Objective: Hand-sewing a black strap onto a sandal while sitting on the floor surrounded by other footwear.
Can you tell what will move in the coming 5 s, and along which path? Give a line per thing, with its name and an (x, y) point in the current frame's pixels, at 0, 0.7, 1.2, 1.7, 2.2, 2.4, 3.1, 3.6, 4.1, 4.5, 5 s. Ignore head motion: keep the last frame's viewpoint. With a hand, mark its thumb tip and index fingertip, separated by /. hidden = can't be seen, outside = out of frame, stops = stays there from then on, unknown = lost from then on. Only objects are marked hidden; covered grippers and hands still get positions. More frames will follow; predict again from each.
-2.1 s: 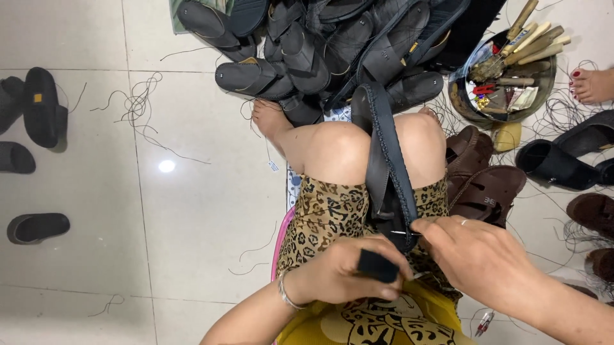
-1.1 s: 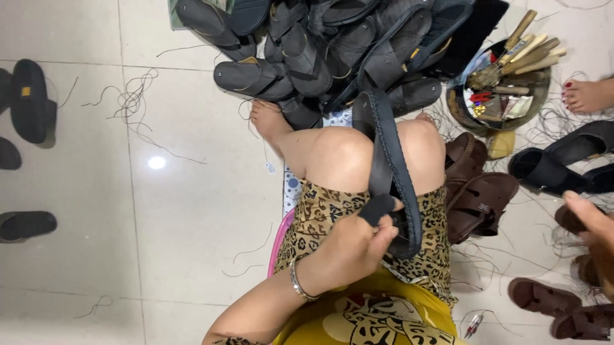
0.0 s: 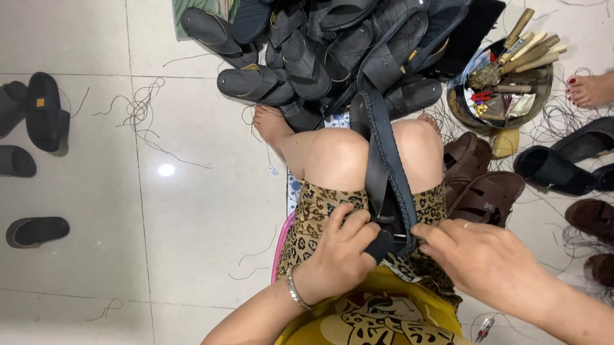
sewing awl: (409, 236) (444, 240) (469, 244) (456, 265) (445, 248) (442, 243) (462, 249) (433, 233) (411, 233) (417, 231) (441, 233)
black sewing thread: (384, 219) (410, 232) (427, 240) (418, 258) hidden hidden hidden hidden hidden hidden hidden
left hand: (383, 248)/(385, 247) (384, 227)/(393, 198) (388, 229)/(388, 201) (374, 233)/(376, 211) (345, 263)/(329, 268) (311, 217)/(336, 222) (371, 267)/(374, 253) (361, 219)/(333, 174) (409, 249)/(394, 194) (400, 273)/(399, 265) (393, 237)/(400, 209)
right hand: (429, 250)/(420, 228) (501, 265)/(478, 230) (446, 248)/(439, 241) (428, 269)/(412, 265) (590, 179)/(584, 174) (427, 242)/(420, 216) (435, 252)/(422, 236) (457, 249)/(423, 227) (441, 249)/(426, 229) (427, 239)/(421, 216) (459, 249)/(424, 225)

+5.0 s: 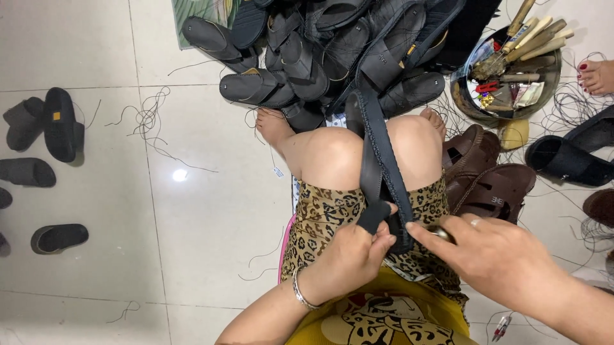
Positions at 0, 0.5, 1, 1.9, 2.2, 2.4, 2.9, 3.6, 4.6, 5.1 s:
black sandal with stitched edge: (383, 172) (376, 169) (372, 166) (360, 164) (355, 171) (353, 174) (355, 171) (364, 177) (366, 183) (366, 183)
sewing awl: (438, 233) (432, 232) (440, 231) (413, 229) hidden hidden hidden hidden (397, 244) (399, 249)
black sewing thread: hidden hidden (401, 235) (379, 224) hidden hidden hidden hidden hidden (356, 242)
left hand: (389, 238)/(394, 209) (413, 246)/(392, 193) (403, 245)/(385, 193) (376, 233)/(366, 226) (381, 245)/(374, 239) (346, 249)/(346, 232) (370, 257)/(341, 257) (356, 256)/(339, 263) (345, 254)/(352, 253) (346, 243)/(350, 233)
right hand: (457, 248)/(421, 225) (437, 232)/(420, 204) (422, 233)/(417, 236) (388, 231)/(387, 229) (439, 295)/(453, 310) (474, 287)/(485, 288) (395, 249)/(379, 220) (384, 257)/(359, 236) (391, 257)/(385, 233) (391, 260)/(381, 237)

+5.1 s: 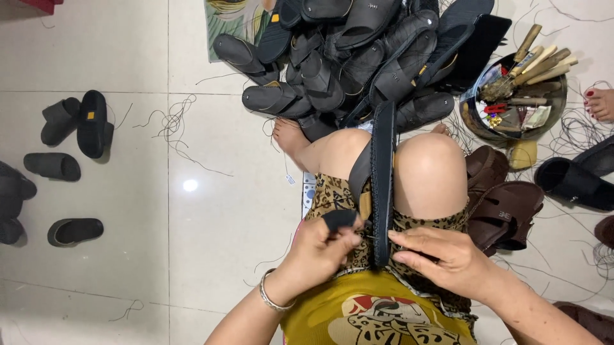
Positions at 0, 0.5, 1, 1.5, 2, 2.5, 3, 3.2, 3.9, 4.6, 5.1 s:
black sandal with stitched edge: (378, 184) (377, 186) (376, 179) (367, 171) (382, 175) (382, 175) (425, 194) (415, 209) (426, 206) (402, 210) (401, 210)
sewing awl: (408, 249) (414, 241) (420, 233) hidden hidden hidden hidden hidden (476, 211) (487, 206) (439, 211)
black sewing thread: (366, 238) hidden hidden hidden (350, 204) hidden hidden hidden (250, 203) (188, 224) (401, 201)
left hand: (357, 239)/(361, 229) (368, 250)/(370, 227) (381, 242)/(363, 195) (361, 238)/(341, 187) (340, 212)/(330, 182) (357, 195)/(351, 164) (433, 266)/(462, 241) (397, 220)/(405, 206) (195, 244)/(196, 227) (18, 247)/(34, 260) (407, 225)/(394, 151)
right hand: (400, 260)/(391, 236) (433, 274)/(405, 246) (419, 239)/(403, 222) outside/(613, 287) (413, 252)/(405, 247) (464, 287)/(459, 303) (455, 205)/(482, 164) (437, 192)/(442, 153) (445, 210)/(477, 163) (462, 205)/(464, 175) (456, 231)/(433, 205)

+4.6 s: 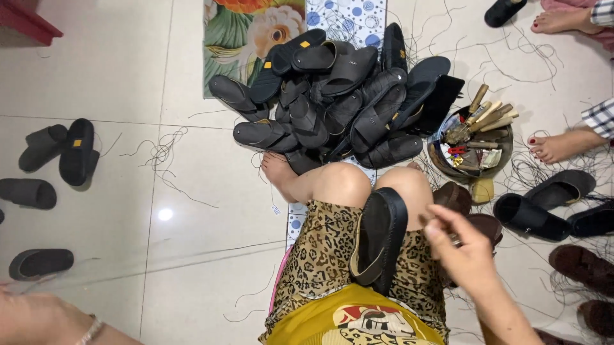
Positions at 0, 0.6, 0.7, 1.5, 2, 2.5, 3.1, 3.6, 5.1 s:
black sandal with stitched edge: (379, 240) (379, 240) (379, 241) (379, 235) (380, 228) (376, 230) (382, 206) (382, 206) (376, 234)
sewing awl: (449, 235) (410, 240) (411, 238) (390, 221) (392, 228) (449, 243) hidden hidden (418, 237)
black sewing thread: (173, 261) (378, 232) (378, 232) hidden hidden (407, 235) (375, 239) (408, 228) (370, 229)
left hand: outside/(7, 304) (384, 253)/(369, 189) (386, 254)/(378, 194) (367, 246)/(358, 248) (370, 233)/(377, 215) (370, 227)/(359, 235) (367, 215)/(385, 204) (329, 199)/(350, 176) (377, 244)/(371, 195)
right hand: (429, 234)/(429, 208) (425, 257)/(404, 235) (429, 259)/(403, 234) (402, 231)/(405, 223) (397, 235)/(396, 209) (434, 251)/(425, 235) (378, 253)/(378, 244) (422, 239)/(428, 205) (433, 259)/(405, 233)

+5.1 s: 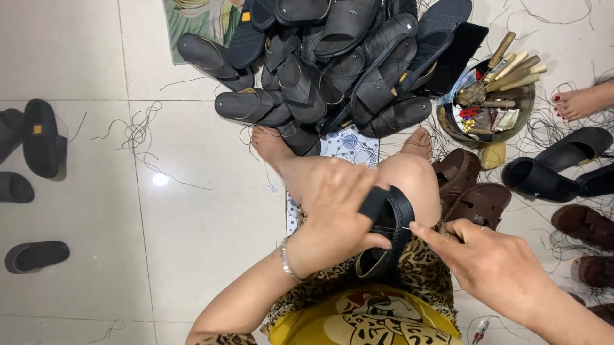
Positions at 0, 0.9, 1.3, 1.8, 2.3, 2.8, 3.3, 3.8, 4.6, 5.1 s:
black sandal with stitched edge: (388, 233) (388, 234) (385, 234) (387, 235) (387, 235) (387, 235) (388, 215) (382, 232) (390, 219) (387, 235)
sewing awl: (434, 231) (407, 231) (510, 250) (499, 245) (488, 239) (475, 233) (472, 242) (429, 226) (405, 221) (486, 233)
black sewing thread: (381, 228) (413, 229) (428, 230) (381, 217) (338, 206) (299, 196) (313, 206) (325, 217) (306, 213) (306, 215)
left hand: (389, 245)/(381, 189) (384, 244)/(385, 236) (368, 220)/(374, 209) (366, 222)/(375, 212) (348, 246)/(358, 241) (180, 130)/(198, 139) (415, 266)/(403, 240) (270, 175)/(261, 161) (397, 281)/(407, 258) (376, 220)/(381, 206)
right hand: (449, 254)/(419, 227) (414, 236)/(416, 216) (494, 272)/(478, 226) (422, 266)/(401, 243) (590, 173)/(596, 151) (449, 229)/(435, 259) (433, 244)/(426, 245) (445, 248)/(414, 226) (422, 230)/(410, 205) (506, 243)/(477, 210)

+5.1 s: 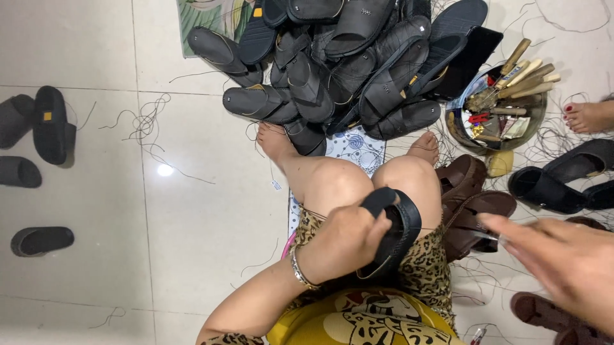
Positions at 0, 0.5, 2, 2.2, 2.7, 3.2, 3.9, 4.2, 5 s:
sewing awl: (494, 238) hidden (489, 213) (444, 227) (445, 228) (416, 220) (490, 224) (510, 266) (488, 241)
black sewing thread: (312, 211) hidden (339, 209) (304, 200) (303, 187) (302, 187) (431, 225) (431, 229) (428, 236)
left hand: (384, 219)/(389, 205) (383, 234)/(387, 208) (257, 188)/(269, 167) (215, 181)/(200, 185) (406, 245)/(392, 213) (377, 237)/(374, 237) (390, 223)/(382, 227) (373, 209)/(379, 197) (369, 231)/(374, 220)
right hand: (514, 249)/(486, 214) (441, 261)/(415, 243) (479, 233)/(455, 194) (462, 246)/(436, 219) (468, 250)/(427, 219) (425, 231)/(422, 212) (450, 250)/(437, 232) (490, 266)/(486, 284) (461, 252)/(456, 250)

